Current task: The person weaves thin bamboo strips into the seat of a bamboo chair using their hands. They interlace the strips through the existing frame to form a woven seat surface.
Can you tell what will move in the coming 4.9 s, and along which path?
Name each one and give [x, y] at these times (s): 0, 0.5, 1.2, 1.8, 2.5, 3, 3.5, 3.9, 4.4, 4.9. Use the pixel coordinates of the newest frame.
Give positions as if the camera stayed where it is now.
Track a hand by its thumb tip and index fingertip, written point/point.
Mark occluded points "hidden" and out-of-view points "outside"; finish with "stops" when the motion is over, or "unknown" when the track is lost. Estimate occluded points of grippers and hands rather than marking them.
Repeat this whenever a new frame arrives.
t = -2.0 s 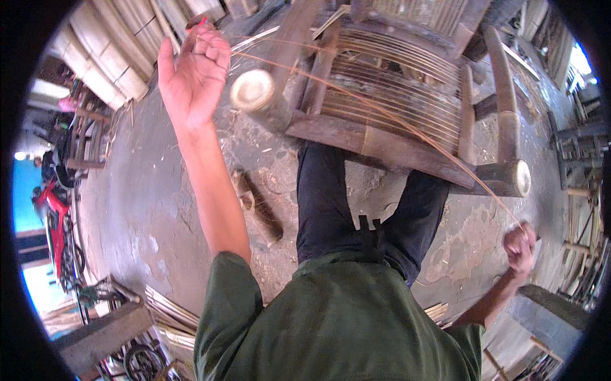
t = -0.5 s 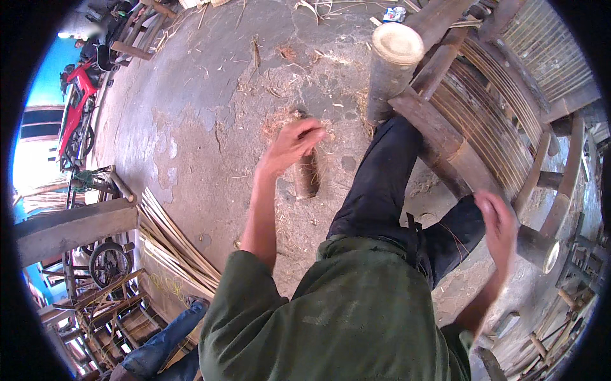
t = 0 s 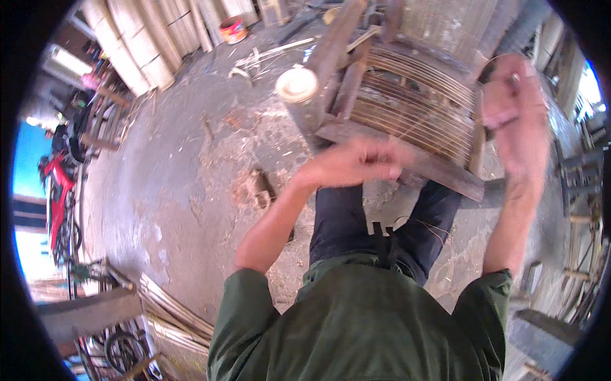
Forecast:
long thin bamboo binding strip: [420, 124] [406, 192] [434, 155] [430, 216] [365, 184] [346, 186] [349, 211] [357, 181] [371, 179] [349, 186]
left hand: [394, 175]/[404, 164] [350, 176]/[347, 181] [422, 158]/[416, 152] [303, 151]/[308, 165] [245, 134]/[260, 131] [226, 135]/[236, 132] [333, 148]/[348, 149] [263, 154]/[272, 154] [358, 171]/[363, 169] [244, 164]/[250, 161]

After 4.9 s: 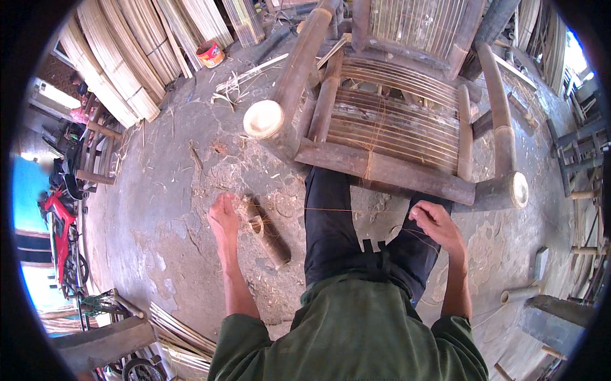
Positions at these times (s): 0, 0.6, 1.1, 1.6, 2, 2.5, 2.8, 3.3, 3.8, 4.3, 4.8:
long thin bamboo binding strip: [329, 210] [353, 200] [355, 208] [354, 209] [348, 206] [370, 193] [365, 181] [379, 140] [447, 127] [428, 135] [413, 126]
left hand: [227, 200]/[233, 196] [353, 199]/[357, 205] [356, 210]/[356, 220] [356, 216]/[356, 213] [301, 196]/[296, 176] [369, 200]/[372, 201] [359, 192]/[361, 195] [376, 142]/[379, 145] [442, 123]/[444, 120] [421, 120]/[420, 119] [412, 133]/[421, 126]
right hand: [414, 212]/[415, 218] [363, 196]/[366, 196] [361, 202]/[361, 199] [361, 204]/[361, 201] [373, 191]/[372, 195] [379, 189]/[381, 191] [431, 122]/[432, 111] [450, 126]/[450, 127] [455, 135]/[459, 138] [445, 102]/[436, 112] [419, 115]/[413, 112]

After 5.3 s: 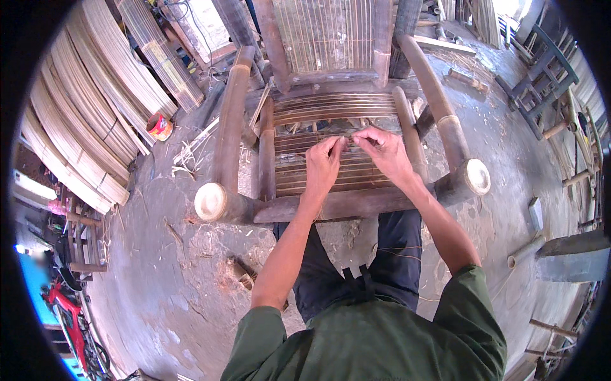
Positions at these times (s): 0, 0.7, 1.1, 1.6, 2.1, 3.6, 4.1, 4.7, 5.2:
long thin bamboo binding strip: [348, 141] [346, 143] [342, 153] [354, 173] [346, 174] [341, 161] [377, 159] [366, 147] [359, 157]
left hand: [344, 140]/[345, 140] [333, 139]/[340, 146] [330, 156]/[335, 161] [345, 179]/[344, 177] [319, 174]/[320, 173] [323, 171]/[323, 169] [374, 149]/[376, 144] [359, 146]/[358, 143] [359, 164]/[362, 157]
right hand: [359, 142]/[358, 137] [363, 135]/[359, 136] [374, 143]/[368, 147] [373, 150]/[370, 157] [380, 157]/[376, 163] [383, 175]/[383, 180] [382, 165]/[385, 164] [376, 125]/[369, 129] [361, 143]/[355, 140]

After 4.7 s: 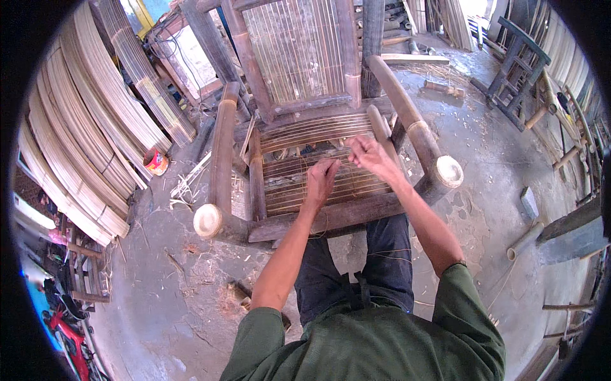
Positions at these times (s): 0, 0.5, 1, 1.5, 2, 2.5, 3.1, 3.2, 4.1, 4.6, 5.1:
long thin bamboo binding strip: [346, 164] [341, 174] [341, 164] [326, 160] [338, 163] [335, 161] [340, 169] [337, 171] [355, 199] [353, 289] [350, 276]
left hand: [339, 163]/[339, 161] [341, 179]/[343, 173] [336, 165]/[334, 165] [329, 168]/[329, 165] [333, 169]/[333, 166] [332, 166]/[329, 161] [334, 169]/[339, 176] [335, 172]/[338, 178] [354, 202]/[353, 203] [261, 311]/[265, 312] [235, 292]/[239, 291]
right hand: [351, 142]/[347, 147] [342, 161]/[336, 159] [345, 160]/[346, 160] [335, 168]/[335, 166] [343, 161]/[344, 156] [342, 164]/[340, 160] [341, 170]/[339, 171] [341, 170]/[339, 169] [355, 175]/[351, 185] [420, 231]/[418, 230] [441, 217]/[442, 224]

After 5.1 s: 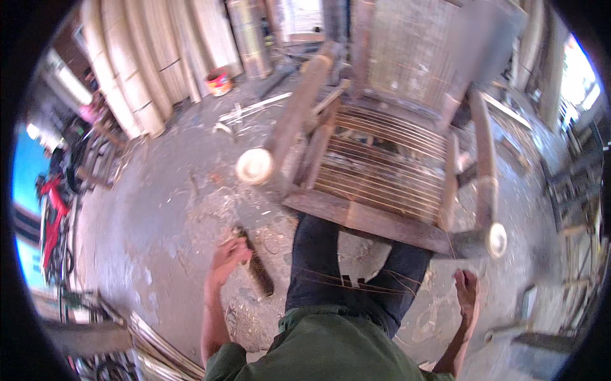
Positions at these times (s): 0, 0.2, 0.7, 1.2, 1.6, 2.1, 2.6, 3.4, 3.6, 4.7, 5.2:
long thin bamboo binding strip: [358, 283] [400, 276] [415, 190] [405, 173] [405, 174] [410, 172] [409, 173] [426, 165] [414, 160] [409, 153] [442, 180]
left hand: [241, 245]/[244, 244] [229, 246]/[233, 245] [402, 167]/[401, 158] [401, 158]/[393, 145] [400, 154]/[396, 151] [411, 157]/[405, 159] [411, 157]/[403, 159] [415, 155]/[411, 156] [407, 156]/[401, 156] [407, 138]/[412, 145] [438, 184]/[441, 177]
right hand: [461, 271]/[457, 278] [476, 282]/[474, 286] [435, 186]/[435, 185] [417, 157]/[420, 154] [418, 156]/[420, 161] [419, 156]/[419, 161] [423, 187]/[429, 187] [449, 155]/[452, 148] [415, 157]/[418, 156] [411, 152]/[408, 151] [479, 117]/[464, 118]

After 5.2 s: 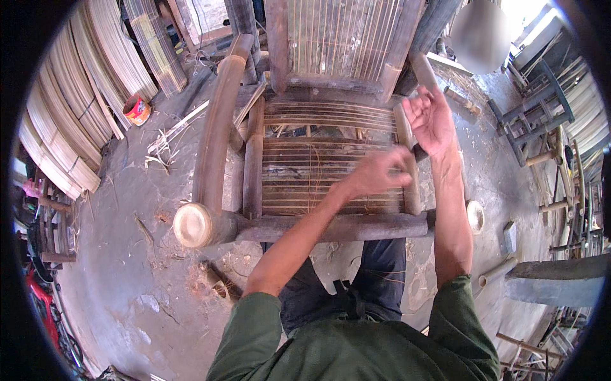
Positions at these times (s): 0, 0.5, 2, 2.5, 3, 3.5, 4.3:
long thin bamboo binding strip: [401, 167] [352, 139] [362, 131] [364, 149] [370, 134] [380, 265] [347, 150]
left hand: [397, 171]/[398, 163] outside [358, 120]/[351, 119] [348, 141]/[344, 142] [373, 160]/[372, 153] [327, 175]/[308, 161] [302, 155]/[290, 156]
right hand: [431, 88]/[415, 92] [375, 143]/[372, 143] [360, 123]/[362, 126] [373, 112]/[367, 116] [390, 97]/[387, 101] [552, 236]/[551, 227] [364, 146]/[353, 143]

